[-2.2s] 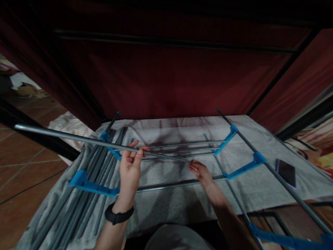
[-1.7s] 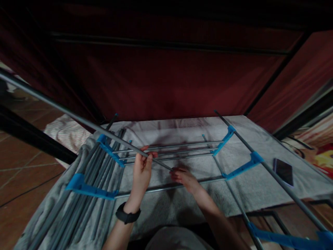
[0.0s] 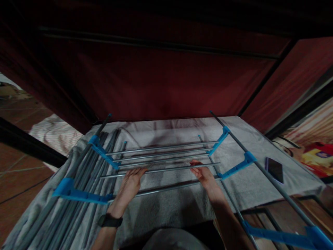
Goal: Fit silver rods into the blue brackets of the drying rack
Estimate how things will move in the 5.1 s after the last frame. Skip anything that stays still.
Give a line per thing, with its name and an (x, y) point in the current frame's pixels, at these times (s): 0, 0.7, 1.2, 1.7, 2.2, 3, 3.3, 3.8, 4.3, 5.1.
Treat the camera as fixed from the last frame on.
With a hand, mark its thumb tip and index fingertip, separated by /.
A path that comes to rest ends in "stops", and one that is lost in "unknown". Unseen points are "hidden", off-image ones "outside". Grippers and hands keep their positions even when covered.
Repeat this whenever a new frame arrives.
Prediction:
silver metal rod: (162, 169) (163, 170) (162, 173) (164, 171) (162, 168) (161, 167) (159, 165) (156, 160) (151, 158) (139, 155)
left hand: (136, 178)/(148, 171) (141, 179)/(148, 173) (144, 181)/(146, 177) (137, 181)/(139, 179) (125, 177)/(124, 175) (114, 170)/(109, 168) (113, 166)/(104, 164) (119, 155)/(113, 152) (127, 154)/(121, 150) (135, 152)/(132, 148)
right hand: (197, 167)/(196, 162) (211, 163)/(212, 163) (209, 161)/(212, 161) (210, 158)/(214, 161) (209, 158)/(214, 161) (210, 162)/(213, 163) (209, 162)/(212, 163) (202, 162)/(206, 163) (202, 162)/(203, 163) (184, 169)/(186, 168)

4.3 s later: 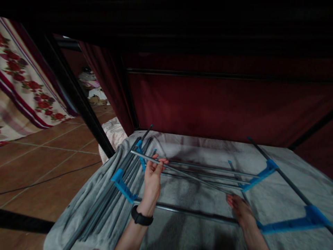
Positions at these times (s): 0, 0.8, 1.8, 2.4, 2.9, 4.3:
silver metal rod: (178, 172) (168, 165) (168, 158) (173, 157) (177, 157) (187, 183)
left hand: (163, 161)/(158, 156) (169, 162)/(166, 158) (180, 169)/(178, 165) (183, 173)/(182, 168) (184, 180)/(186, 174) (159, 187)/(169, 182)
right hand: (233, 195)/(235, 197) (209, 195)/(211, 195) (191, 200)/(189, 194) (190, 198)/(188, 194) (191, 198)/(188, 195) (233, 184)/(234, 184)

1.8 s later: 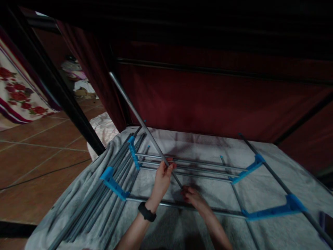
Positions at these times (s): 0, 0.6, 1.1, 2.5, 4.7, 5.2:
silver metal rod: (161, 155) (166, 153) (171, 153) (180, 178) (182, 178) (183, 179)
left hand: (173, 165)/(172, 161) (177, 169)/(176, 164) (178, 176)/(179, 169) (152, 184)/(162, 178) unknown
right hand: (184, 194)/(182, 189) (183, 193)/(181, 189) (184, 193)/(182, 190) (224, 178)/(225, 178) (223, 185)/(226, 188) unknown

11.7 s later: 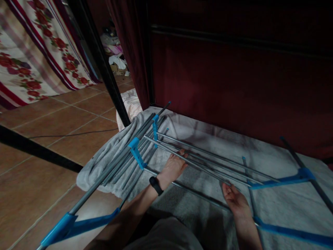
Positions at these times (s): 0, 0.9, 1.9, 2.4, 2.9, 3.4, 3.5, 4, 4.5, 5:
silver metal rod: (185, 159) (187, 157) (188, 156) (187, 155) (186, 154) (182, 150) (180, 148) (177, 143) (195, 129) (208, 153)
left hand: (187, 166)/(191, 159) (165, 139)/(167, 139) (171, 140)/(168, 138) (177, 143)/(174, 141) (177, 142)/(173, 139) (184, 145)/(179, 142) (186, 147)/(182, 144) (195, 152)/(190, 147) (193, 150)/(193, 137) (197, 160)/(202, 155)
right hand: (231, 187)/(232, 184) (234, 190)/(235, 187) (235, 191)/(235, 190) (233, 189)/(235, 188) (234, 189)/(235, 186) (228, 188)/(229, 186) (224, 185)/(226, 184) (211, 177)/(212, 176) (214, 178)/(214, 175) (231, 177)/(231, 174)

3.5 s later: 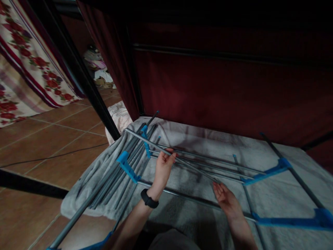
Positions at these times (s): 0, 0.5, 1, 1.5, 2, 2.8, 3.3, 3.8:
silver metal rod: (173, 156) (168, 151) (183, 135) (198, 157) (196, 169) (196, 165) (197, 163) (192, 155)
left hand: (177, 154)/(172, 151) (185, 158)/(181, 153) (183, 156)/(182, 143) (188, 165)/(193, 160) (181, 173)/(190, 168) (181, 168)/(181, 164) (182, 165)/(182, 161) (183, 158)/(183, 153)
right hand: (220, 186)/(221, 185) (206, 180)/(206, 179) (208, 180)/(207, 178) (223, 177)/(223, 174) (247, 171)/(242, 166) (252, 164)/(251, 167) (255, 164)/(255, 166) (256, 162)/(256, 164)

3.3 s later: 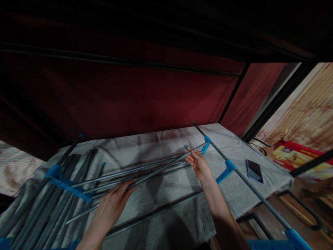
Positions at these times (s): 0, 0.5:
silver metal rod: (148, 177) (139, 173)
left hand: (133, 189)/(134, 183) (129, 182)/(130, 175)

